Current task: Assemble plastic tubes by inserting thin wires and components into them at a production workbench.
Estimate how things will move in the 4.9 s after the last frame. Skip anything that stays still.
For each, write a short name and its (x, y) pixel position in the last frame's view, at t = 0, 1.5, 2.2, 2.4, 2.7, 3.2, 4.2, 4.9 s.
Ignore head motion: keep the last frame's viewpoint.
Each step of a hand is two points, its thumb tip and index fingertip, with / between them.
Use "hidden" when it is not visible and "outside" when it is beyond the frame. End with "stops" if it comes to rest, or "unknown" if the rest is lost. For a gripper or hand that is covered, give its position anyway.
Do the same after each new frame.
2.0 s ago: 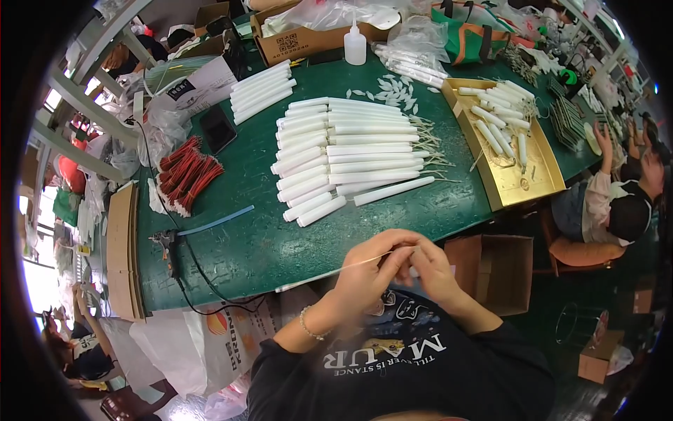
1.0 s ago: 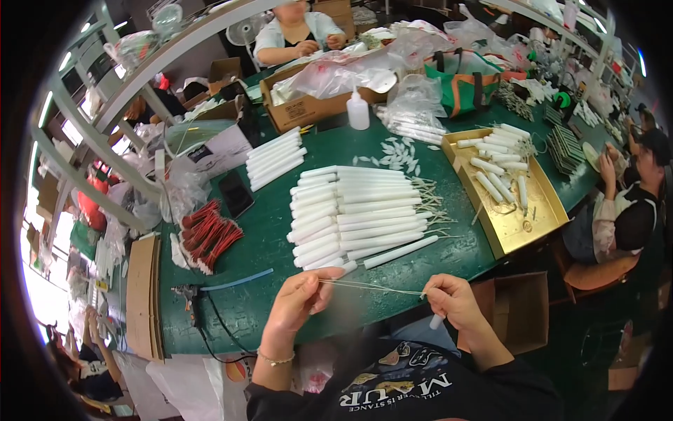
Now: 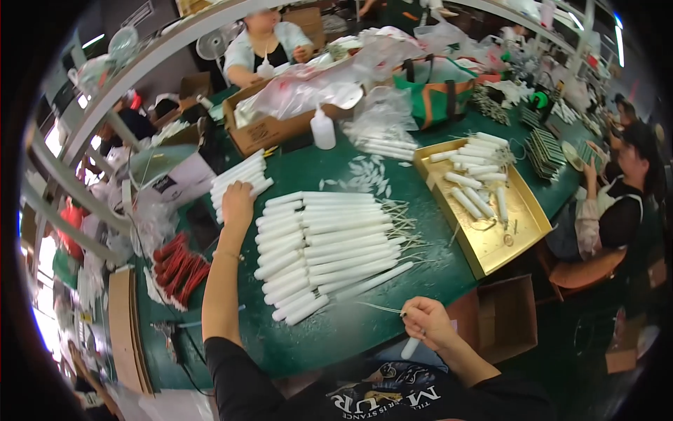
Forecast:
short white tube with wires: (412, 344) (465, 337) (460, 325) (460, 322) (455, 323) (446, 310) hidden hidden
long white tapered tube: (251, 195) (330, 348) (314, 345) (315, 344) (314, 342) (331, 350) (353, 342) (355, 340)
left hand: (252, 198)/(250, 188) (335, 332)/(342, 314) (323, 332)/(331, 314) (324, 332)/(331, 314) (323, 331)/(330, 314) (341, 338)/(347, 324) (361, 339)/(363, 329) (365, 336)/(367, 323)
right hand: (407, 309)/(405, 313) (510, 290)/(499, 295) (487, 281)/(477, 283) (494, 277)/(482, 277) (484, 280)/(473, 282) (418, 306)/(417, 301) unknown

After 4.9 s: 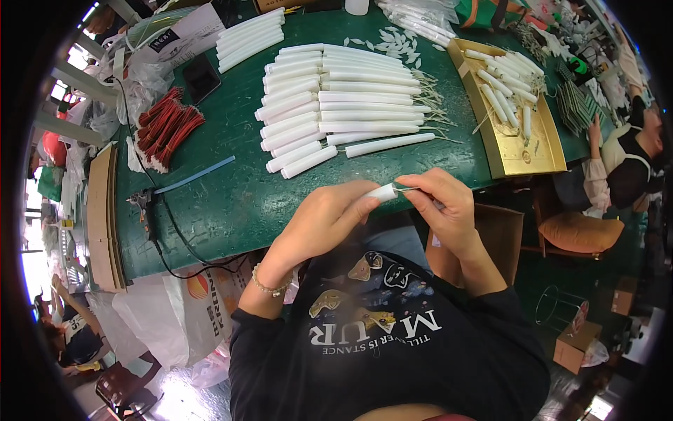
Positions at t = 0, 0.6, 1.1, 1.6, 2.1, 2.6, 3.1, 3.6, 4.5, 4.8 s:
short white tube with wires: hidden hidden (427, 215) (398, 208) (368, 201) (337, 194) (317, 166) (315, 145) (315, 149) (306, 150)
long white tapered tube: (373, 197) (383, 201) (385, 164) (385, 161) (385, 158) (390, 156) (382, 148) (382, 126) (391, 127) (391, 127)
short white tube with wires: (527, 122) (527, 122) (527, 122) (527, 122) (527, 122) (527, 122) (527, 122) (527, 122) (615, 140) (513, 180)
left hand: (376, 204)/(377, 191) (385, 207)/(385, 191) (363, 197)/(363, 181) (496, 99)/(511, 104) (451, 171)/(461, 161) (341, 203)/(339, 178) (304, 180)/(309, 176) (302, 160)/(308, 155) (302, 169)/(314, 156) (400, 164)/(424, 177)
right hand: (408, 193)/(402, 178) (406, 197)/(396, 183) (451, 163)/(437, 152) (338, 179)/(321, 162) (407, 216)/(392, 219) (414, 169)/(416, 156) (399, 149)/(402, 140) (417, 121)/(419, 112) (601, 125)/(601, 121) (489, 178)/(505, 160)

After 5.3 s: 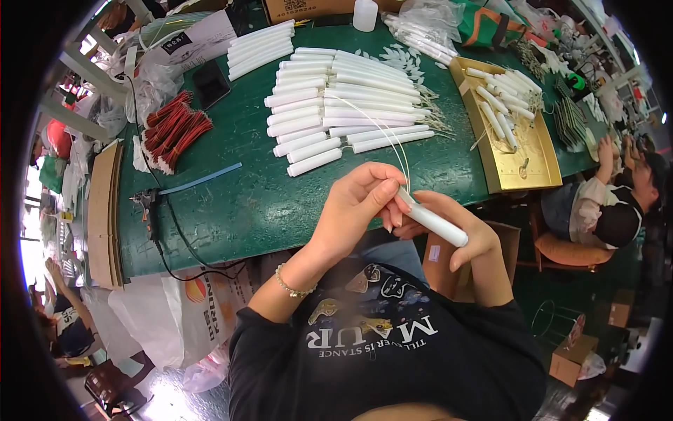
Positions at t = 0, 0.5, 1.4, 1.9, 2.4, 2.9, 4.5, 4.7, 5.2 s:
short white tube with wires: (435, 223) hidden hidden (431, 226) (428, 228) (436, 202) (393, 203) stops
long white tapered tube: (261, 62) (261, 62) (261, 62) (261, 62) (268, 60) (236, 83) (290, 153) (297, 151) (307, 160)
left hand: (391, 178)/(402, 180) (405, 194)/(410, 177) (300, 155)/(329, 156) (315, 157)/(334, 145) (254, 69)/(251, 66) (248, 93)/(250, 87) (305, 152)/(306, 134) (307, 153)/(305, 135) (306, 155)/(312, 141)
right hand: (453, 277)/(413, 196) (420, 200)/(405, 180) (436, 194)/(432, 186) (443, 180)/(437, 173) (437, 179)/(429, 176) (454, 151)/(443, 143) (399, 152)/(382, 157) (405, 148)/(386, 156) (409, 145)/(391, 152)

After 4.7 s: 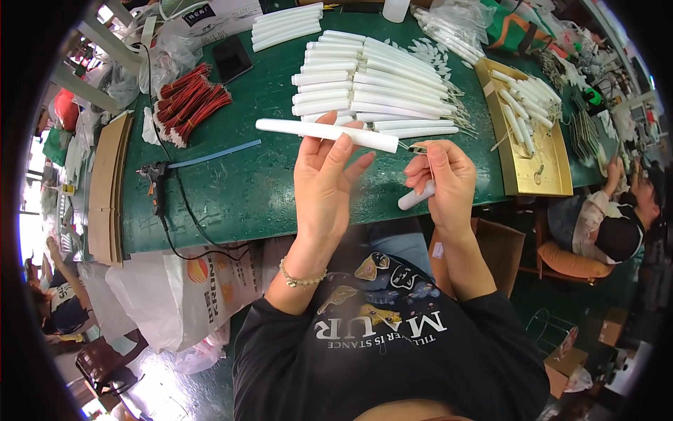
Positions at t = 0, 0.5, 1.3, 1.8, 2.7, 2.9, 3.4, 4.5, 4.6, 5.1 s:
short white tube with wires: (416, 196) (419, 195) (423, 193) (426, 193) (327, 170) (306, 165) (336, 163) (339, 143) stops
long white tapered tube: (328, 133) (339, 143) (343, 143) (342, 148) (277, 138) (339, 145) (398, 155) (401, 132) (407, 132) (407, 132)
left hand: (340, 135)/(337, 117) (339, 137)/(343, 123) (339, 139)/(332, 118) (340, 139)/(337, 125) (116, 74)/(175, 3) (511, 51)/(516, 42) (478, 152)/(485, 143) (329, 152)/(349, 135) (328, 153)/(347, 136) unknown
right hand: (437, 142)/(416, 147) (441, 139)/(421, 144) (443, 139)/(421, 140) (445, 141)/(426, 140) (336, 177)/(328, 156) (341, 178)/(336, 162) (438, 191)/(426, 191) (428, 130)/(431, 122) (454, 122)/(456, 116) (533, 149)/(539, 148)

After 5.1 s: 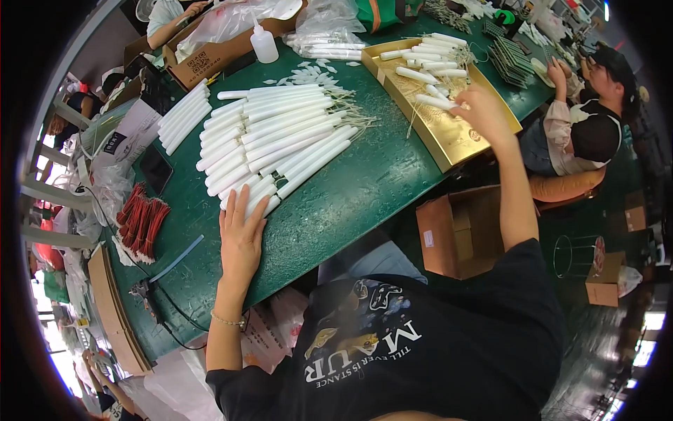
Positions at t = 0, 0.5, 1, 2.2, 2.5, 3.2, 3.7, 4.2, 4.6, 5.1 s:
short white tube with wires: (442, 97) (447, 84) (368, 144) (374, 222) (375, 242) (391, 214) (355, 208) (345, 248) stops
long white tapered tube: (189, 129) (189, 129) (189, 129) (189, 129) (189, 129) (194, 124) (167, 169) (239, 224) stops
right hand: (456, 109)/(462, 104) (477, 110)/(476, 95) (383, 176)/(366, 169) (357, 210)/(351, 203) (363, 208)/(361, 205) (377, 187)/(375, 186) (360, 144)/(353, 141) (361, 176)/(354, 173) (366, 175)/(359, 172) (362, 175)/(355, 176)

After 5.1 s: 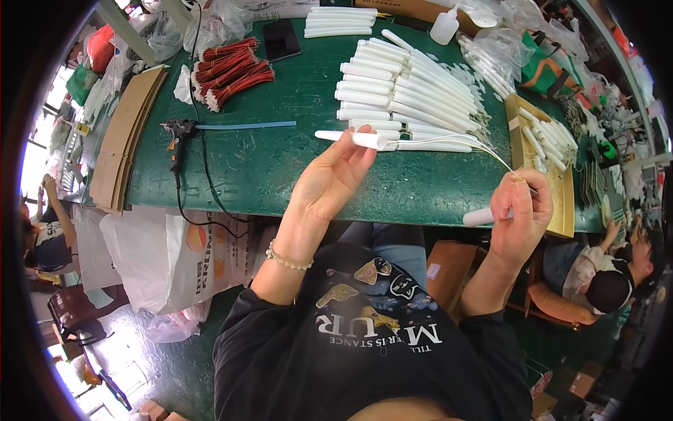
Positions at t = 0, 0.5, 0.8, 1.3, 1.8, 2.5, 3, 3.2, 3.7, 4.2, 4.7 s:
short white tube with wires: (482, 217) (477, 218) (442, 217) (413, 209) (407, 217) (362, 140) (364, 170) (364, 170) (379, 150) (369, 156) (369, 156)
long white tapered tube: (352, 138) (347, 137) (356, 125) (369, 121) (379, 123) (417, 153) (420, 157) (437, 158) stops
short white tube with wires: (540, 173) (540, 173) (540, 173) (540, 173) (540, 173) (540, 173) (540, 173) (536, 171) (596, 171) (568, 175) (472, 206)
left hand: (343, 132)/(357, 128) (341, 132)/(351, 125) (363, 125)/(361, 108) (362, 110)/(385, 102) (373, 115)/(388, 99) (507, 140)/(506, 142) (479, 174)/(486, 169) (457, 180)/(474, 171) (376, 163)/(400, 157) (479, 200)/(486, 196) (449, 173)/(454, 178)
right hand: (517, 179)/(511, 176) (484, 178)/(481, 170) (438, 168)/(433, 165) (447, 154)/(425, 148) (421, 160)/(408, 154) (449, 176)/(445, 157) (544, 186)/(543, 184) (540, 181)/(544, 183) (593, 192)/(595, 186) (557, 194)/(544, 171) (470, 214)/(456, 207)

